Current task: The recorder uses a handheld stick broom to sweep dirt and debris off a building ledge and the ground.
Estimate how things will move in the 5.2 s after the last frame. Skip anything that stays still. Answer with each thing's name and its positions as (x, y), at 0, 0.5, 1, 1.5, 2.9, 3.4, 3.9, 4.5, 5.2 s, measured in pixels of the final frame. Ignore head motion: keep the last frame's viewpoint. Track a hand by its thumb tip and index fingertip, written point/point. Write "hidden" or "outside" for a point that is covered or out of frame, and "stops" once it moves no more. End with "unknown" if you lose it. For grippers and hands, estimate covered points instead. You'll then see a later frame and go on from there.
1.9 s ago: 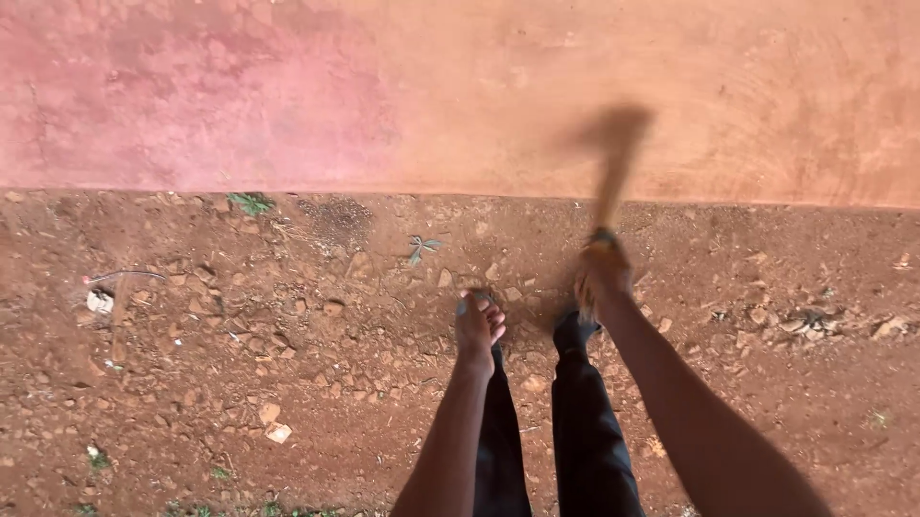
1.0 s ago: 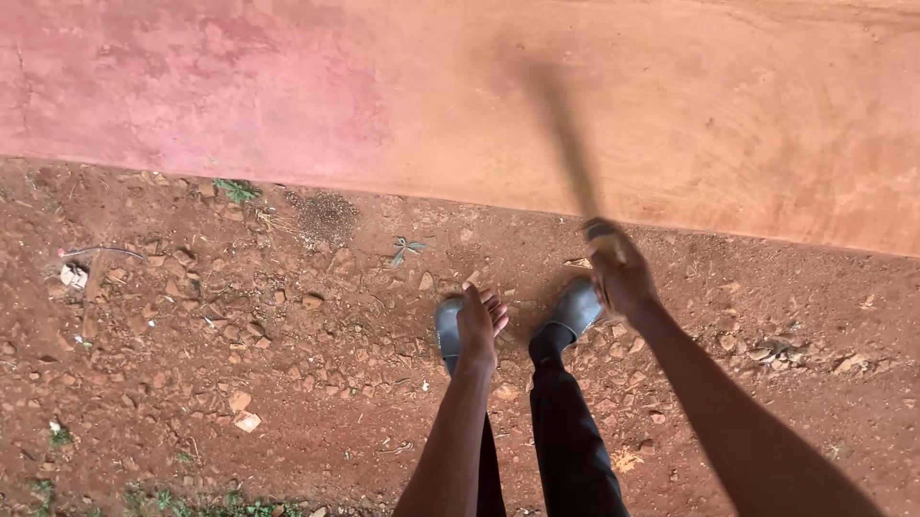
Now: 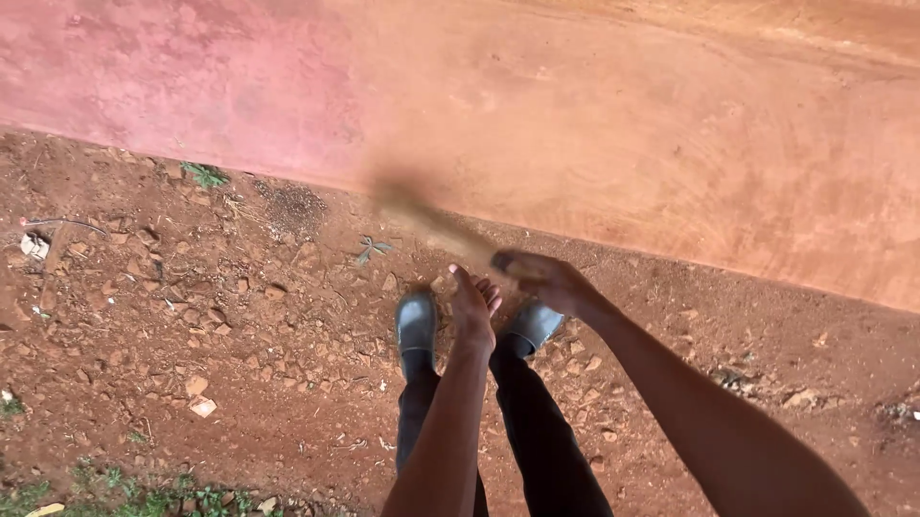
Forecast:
straw-colored stick broom: (469, 243) (480, 251) (523, 177) (498, 223) (402, 223) (456, 256) (468, 233) (565, 206) (672, 215)
left hand: (452, 274)/(482, 299) (456, 269)/(485, 279) (439, 266)/(472, 276) (434, 258)/(457, 286) (396, 270)/(431, 279) (402, 274)/(438, 276) (417, 279)/(448, 284) (430, 279)/(456, 284) (438, 258)/(468, 269)
right hand: (515, 288)/(507, 257) (530, 293)/(525, 258) (547, 226)/(545, 205) (528, 281)/(528, 272) (455, 256)/(444, 216) (501, 318)/(503, 278) (502, 298)/(503, 263) (534, 270)/(555, 242) (633, 243)/(655, 243)

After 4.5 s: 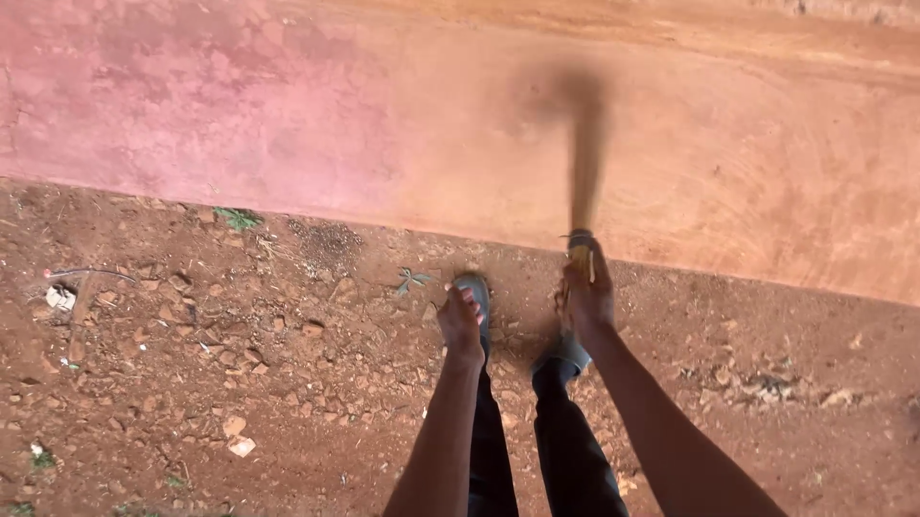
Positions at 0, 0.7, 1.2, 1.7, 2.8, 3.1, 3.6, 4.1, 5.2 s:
straw-colored stick broom: (582, 205) (691, 211) (680, 179) (631, 283) (502, 282) (531, 312) (511, 285) (542, 276) (663, 334)
left hand: (448, 285)/(474, 288) (458, 264)/(488, 274) (478, 274)/(494, 277) (497, 259)/(521, 270) (519, 321)/(486, 287) (515, 334)/(506, 303) (521, 316)/(511, 304) (560, 300)/(556, 306) (643, 346)/(641, 322)
right hand: (554, 272)/(572, 242) (653, 240)/(673, 238) (662, 232)/(667, 217) (596, 320)/(623, 314) (584, 394)/(573, 387) (579, 376)/(570, 371) (615, 397)/(601, 390) (684, 407)/(667, 398) (678, 401)/(662, 395)

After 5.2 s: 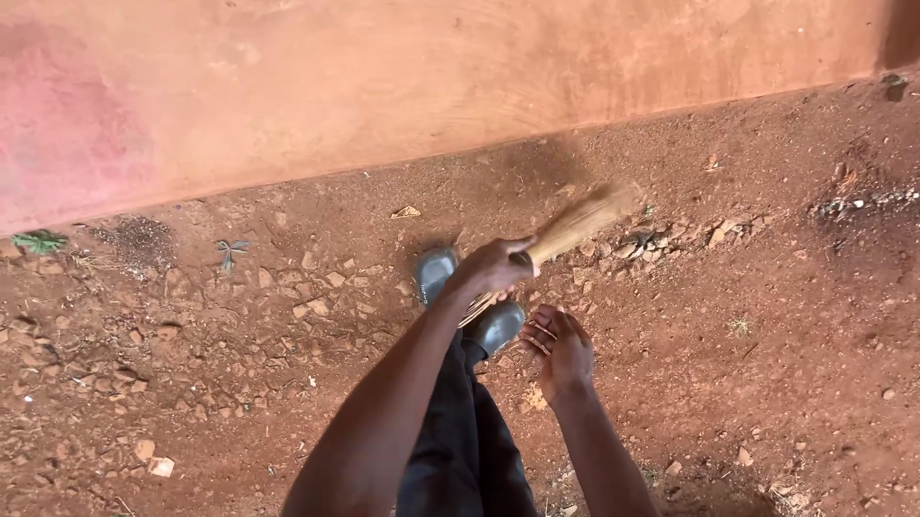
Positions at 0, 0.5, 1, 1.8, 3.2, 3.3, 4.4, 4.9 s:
straw-colored stick broom: (546, 247) (524, 241) (533, 239) (507, 219) (631, 242) (621, 237) (494, 161) (533, 154)
left hand: (525, 266)/(526, 242) (501, 261)/(495, 228) (518, 265)/(511, 228) (515, 252)/(516, 252) (475, 223)/(488, 236) (478, 225)/(491, 238) (514, 166)/(523, 179) (552, 164)/(553, 176)
right hand: (553, 311)/(542, 311) (559, 314)/(546, 312) (565, 308)/(549, 309) (561, 304)/(550, 302) (593, 267)/(584, 271) (574, 263)/(563, 267) (587, 235)/(549, 239) (603, 250)/(569, 259)

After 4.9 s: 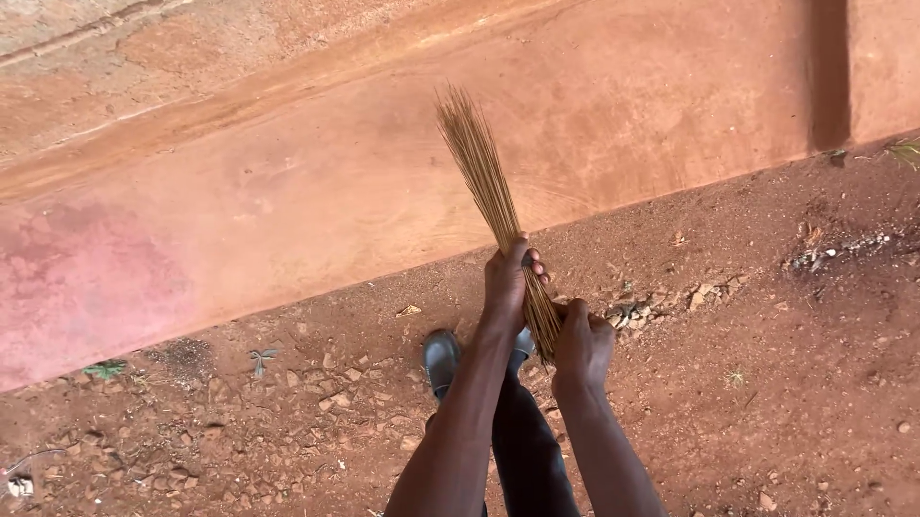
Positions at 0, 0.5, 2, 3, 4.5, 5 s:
straw-colored stick broom: (506, 230) (477, 210) (457, 200) (460, 195) (504, 254) (486, 260)
left hand: (523, 237)/(528, 245) (488, 207)/(499, 213) (470, 206)/(486, 204) (476, 203)/(490, 200) (485, 272)/(502, 285) (491, 283)/(506, 287)
right hand: (574, 309)/(547, 318) (552, 312)/(540, 288) (527, 317)/(522, 350) (531, 311)/(534, 341) (526, 296)/(530, 315) (517, 292)/(522, 310)

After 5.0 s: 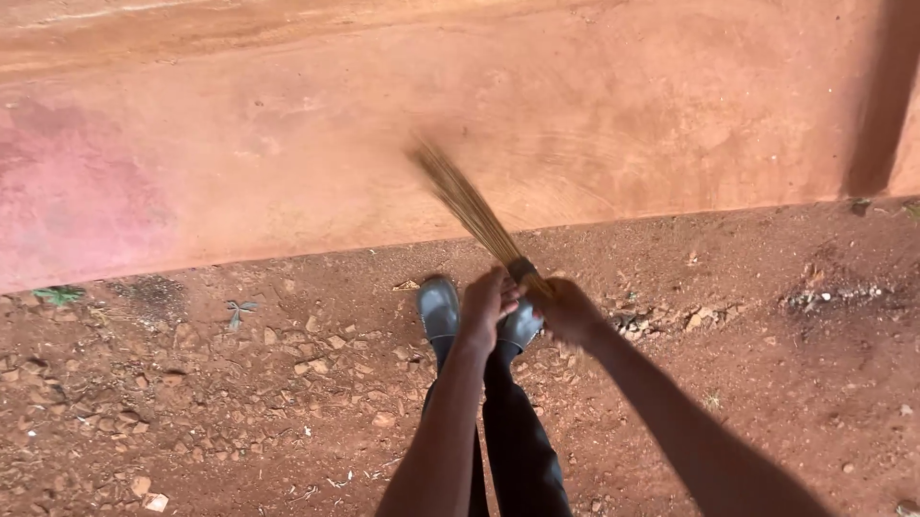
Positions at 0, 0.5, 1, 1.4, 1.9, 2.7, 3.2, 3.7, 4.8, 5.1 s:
straw-colored stick broom: (500, 246) (544, 201) (730, 228) (506, 114) (495, 155) (588, 235) (630, 244) (382, 282) (433, 253) (522, 284)
left hand: (500, 271)/(513, 276) (490, 266)/(503, 270) (472, 266)/(485, 267) (457, 252)/(468, 252) (470, 261)/(483, 262) (467, 270)/(482, 268) (478, 272)/(488, 273) (414, 288)/(396, 284) (451, 283)/(423, 256) (506, 310)/(507, 293)
right hand: (528, 284)/(528, 302) (540, 251)/(531, 274) (589, 200)/(582, 219) (536, 159)/(534, 180) (521, 192)/(531, 218) (562, 281)/(568, 282) (591, 275)/(581, 288) (497, 306)/(495, 303) (559, 313)/(546, 313) (561, 314)/(550, 315)

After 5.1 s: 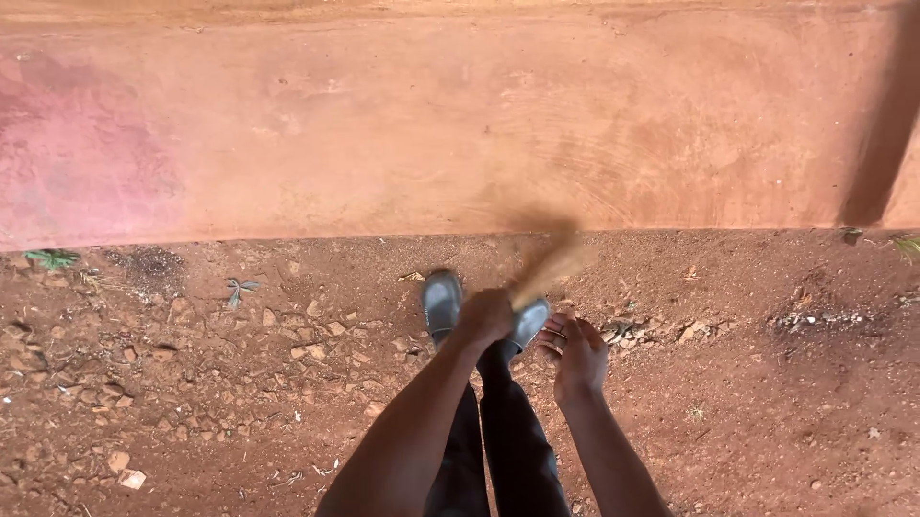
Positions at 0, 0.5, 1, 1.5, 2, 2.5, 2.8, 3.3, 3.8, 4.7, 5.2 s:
straw-colored stick broom: (526, 287) (464, 254) (487, 254) (487, 250) (549, 288) outside outside outside hidden hidden hidden
left hand: (509, 312)/(510, 295) (476, 272)/(449, 254) (495, 275)/(477, 254) (493, 271)/(476, 247) (527, 300)/(538, 287) outside outside outside outside (144, 463)/(215, 492) (121, 463)/(190, 482)
right hand: (567, 320)/(555, 319) (524, 313)/(512, 313) (505, 302)/(489, 310) (506, 287)/(486, 312) (586, 317)/(549, 343) outside outside outside unknown

